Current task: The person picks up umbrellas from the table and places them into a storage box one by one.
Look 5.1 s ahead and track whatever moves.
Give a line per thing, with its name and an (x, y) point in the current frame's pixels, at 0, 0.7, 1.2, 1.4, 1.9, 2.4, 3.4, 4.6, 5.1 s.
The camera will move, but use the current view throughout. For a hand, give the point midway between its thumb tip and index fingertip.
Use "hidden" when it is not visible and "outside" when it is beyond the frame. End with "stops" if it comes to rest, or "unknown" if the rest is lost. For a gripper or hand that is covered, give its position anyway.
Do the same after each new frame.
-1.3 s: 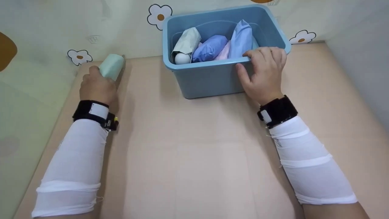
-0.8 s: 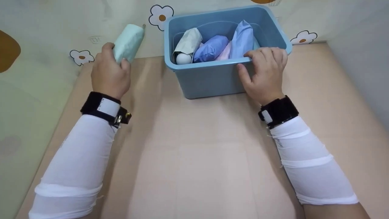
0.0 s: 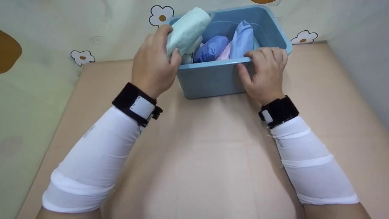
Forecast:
mint green folded umbrella: (187, 33) (217, 40) (223, 43) (226, 43) (238, 41) (229, 38) (222, 38) (212, 39) (212, 39)
left hand: (173, 41) (205, 44) (210, 47) (212, 47) (222, 46) (217, 43) (212, 42) (211, 46) (204, 47)

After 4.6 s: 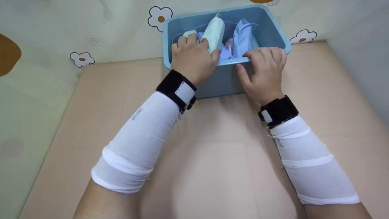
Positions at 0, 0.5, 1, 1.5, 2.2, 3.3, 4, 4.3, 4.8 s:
left hand: (209, 46) (202, 48) (197, 47) (198, 47) (193, 47) (186, 47) (168, 45) (135, 56) (114, 83)

